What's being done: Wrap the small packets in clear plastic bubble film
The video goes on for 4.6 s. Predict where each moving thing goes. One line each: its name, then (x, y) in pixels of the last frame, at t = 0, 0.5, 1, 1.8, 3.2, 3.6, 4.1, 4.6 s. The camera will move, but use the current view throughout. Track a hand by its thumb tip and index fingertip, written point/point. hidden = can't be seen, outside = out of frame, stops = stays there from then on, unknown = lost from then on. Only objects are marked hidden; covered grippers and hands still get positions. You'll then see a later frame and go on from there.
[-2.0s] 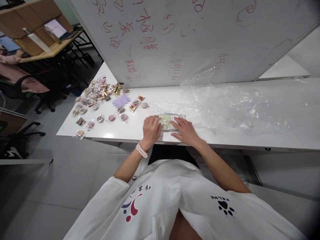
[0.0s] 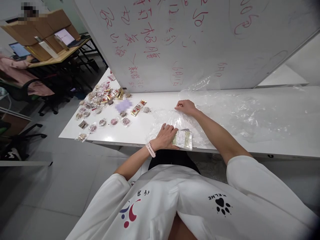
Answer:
green and silver flat packet: (179, 138) (177, 139) (175, 123) (173, 122) (178, 122) (178, 122) (178, 121) (178, 111)
clear plastic film sheet: (179, 127) (180, 132) (177, 123) (174, 122) (180, 120) (180, 119) (179, 119) (178, 111)
left hand: (180, 151)/(178, 131) (182, 147)/(177, 134) (171, 120)/(163, 123) (157, 116)/(155, 119) (183, 131)/(177, 116) (182, 131)/(177, 117) (173, 128)/(175, 116) (175, 109)/(173, 109)
right hand: (176, 108)/(178, 109) (176, 137)/(173, 130) (183, 120)/(181, 116) (170, 124)/(169, 116) (211, 125)/(211, 123) (194, 117)/(193, 120) (174, 132)/(172, 121) (181, 111)/(178, 108)

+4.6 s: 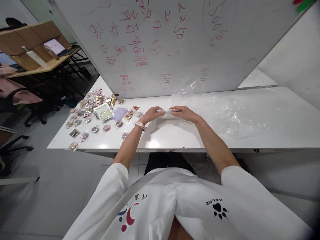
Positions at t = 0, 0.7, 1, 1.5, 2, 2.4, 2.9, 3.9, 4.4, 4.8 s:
green and silver flat packet: (169, 114) (167, 107) (171, 97) (167, 109) (306, 69) (252, 82) (248, 87) stops
clear plastic film sheet: (169, 114) (167, 107) (172, 98) (170, 110) (304, 71) (252, 82) (248, 87) stops
round pink snack packet: (125, 135) (125, 135) (125, 135) (125, 135) (125, 135) (125, 135) (125, 135) (125, 135) (126, 136) (121, 124)
clear plastic film sheet: hidden hidden hidden hidden (208, 117) (208, 117) (205, 114) (168, 137) (173, 138) (174, 137)
left hand: (166, 113)/(164, 113) (175, 117)/(174, 112) (173, 116)/(170, 114) (167, 111)/(167, 106) (166, 137)/(164, 130) (165, 136)/(165, 129) (167, 137)/(166, 130) (139, 143)/(141, 145) (130, 136)/(124, 131) (124, 126)/(120, 119)
right hand: (172, 114)/(169, 111) (174, 108)/(172, 111) (179, 99)/(177, 101) (176, 117)/(173, 111) (294, 80)/(304, 73) (248, 83)/(262, 81) (216, 89)/(219, 95) (174, 136)/(172, 129) (164, 134)/(162, 127) (163, 134)/(161, 126)

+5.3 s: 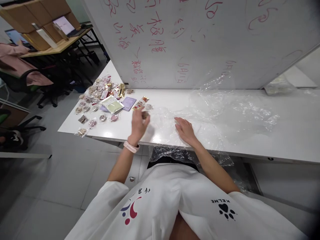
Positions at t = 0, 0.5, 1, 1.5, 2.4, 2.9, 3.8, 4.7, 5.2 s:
round pink snack packet: (143, 116) (171, 134) (170, 134) (168, 131) (166, 136) (165, 138) (163, 130) hidden hidden
round dark snack packet: (146, 115) (179, 132) (179, 133) (175, 131) (177, 137) (176, 138) (173, 130) hidden hidden
clear plastic film sheet: (182, 135) (182, 135) (185, 137) (181, 127) (181, 130) (183, 129) (170, 130) (169, 137) (175, 137)
left hand: (148, 117)/(146, 109) (177, 146)/(176, 137) (156, 149)/(156, 153) (165, 132)/(166, 124) (164, 131)/(162, 130) (163, 132)/(161, 131) (134, 129)/(134, 134) (156, 137)/(155, 139) (173, 141)/(174, 131)
right hand: (176, 125)/(173, 119) (198, 138)/(193, 140) (200, 157)/(195, 160) (180, 132)/(176, 125) (188, 131)/(186, 129) (200, 101)/(200, 106) (171, 129)/(172, 130) (166, 139)/(161, 134) (178, 144)/(173, 140)

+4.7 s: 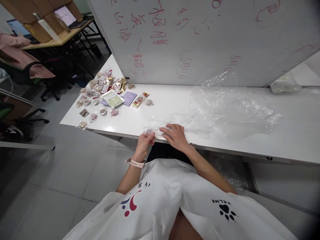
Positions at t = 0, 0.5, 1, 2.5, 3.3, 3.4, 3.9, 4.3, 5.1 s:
clear plastic film sheet: (167, 131) (173, 132) (174, 129) (173, 130) (309, 90) (315, 84) (283, 78) (278, 85) (278, 85)
large clear plastic film sheet: (235, 109) (235, 109) (235, 109) (235, 109) (235, 109) (235, 109) (235, 109) (235, 109) (198, 109)
left hand: (155, 131)/(154, 133) (172, 136)/(173, 126) (173, 136)/(174, 131) (163, 120)/(166, 120) (160, 116)/(160, 116) (160, 116)/(160, 117) (160, 117)/(160, 119) (160, 117)/(160, 119) (170, 115)/(162, 106)
right hand: (165, 134)/(161, 128) (177, 138)/(171, 135) (179, 131)/(176, 127) (168, 137)/(167, 126) outside/(306, 82) outside (277, 78)/(295, 75) unknown

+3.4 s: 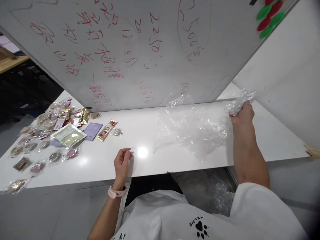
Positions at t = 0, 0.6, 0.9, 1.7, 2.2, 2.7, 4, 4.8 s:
clear plastic film sheet: (241, 103) (222, 97) (221, 102) stops
large clear plastic film sheet: (193, 128) (193, 128) (193, 128) (166, 135) (161, 142) (149, 164) (156, 147) (157, 146)
left hand: (129, 151)/(130, 150) (130, 151)/(130, 152) (130, 150)/(130, 152) (139, 148)/(130, 138) (130, 141)/(133, 138) (91, 159)/(76, 147) (90, 191)/(89, 173) (105, 154)/(107, 148)
right hand: (247, 101)/(244, 96) (219, 98)/(228, 94) unknown

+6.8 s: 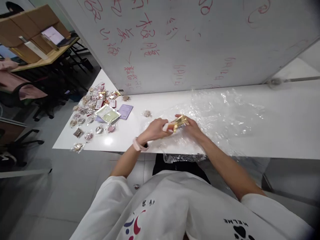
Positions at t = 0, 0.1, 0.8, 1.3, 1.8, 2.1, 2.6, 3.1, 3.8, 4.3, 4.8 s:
large clear plastic film sheet: (193, 127) (193, 127) (193, 127) (193, 127) (189, 128) (186, 125) (187, 126) (183, 124) (182, 124) (175, 126) (179, 126)
long red and gold packet: (173, 126) (180, 134) (175, 141) (184, 135) (183, 140) (180, 137) (185, 136) (186, 135) (178, 125) (171, 126) (178, 123)
long gold foil packet: (181, 121) (186, 129) (186, 135) (186, 132) (187, 135) (182, 135) (187, 134) (187, 133) (179, 123) (173, 124) (179, 122)
left hand: (171, 133)/(167, 130) (178, 139)/(174, 133) (162, 142)/(167, 132) (178, 138)/(177, 132) (172, 159)/(173, 138) (167, 130)/(166, 133) (173, 133)/(175, 129) (180, 137)/(183, 131) (170, 124)/(166, 127) (169, 135)/(169, 136) (177, 121)/(172, 114)

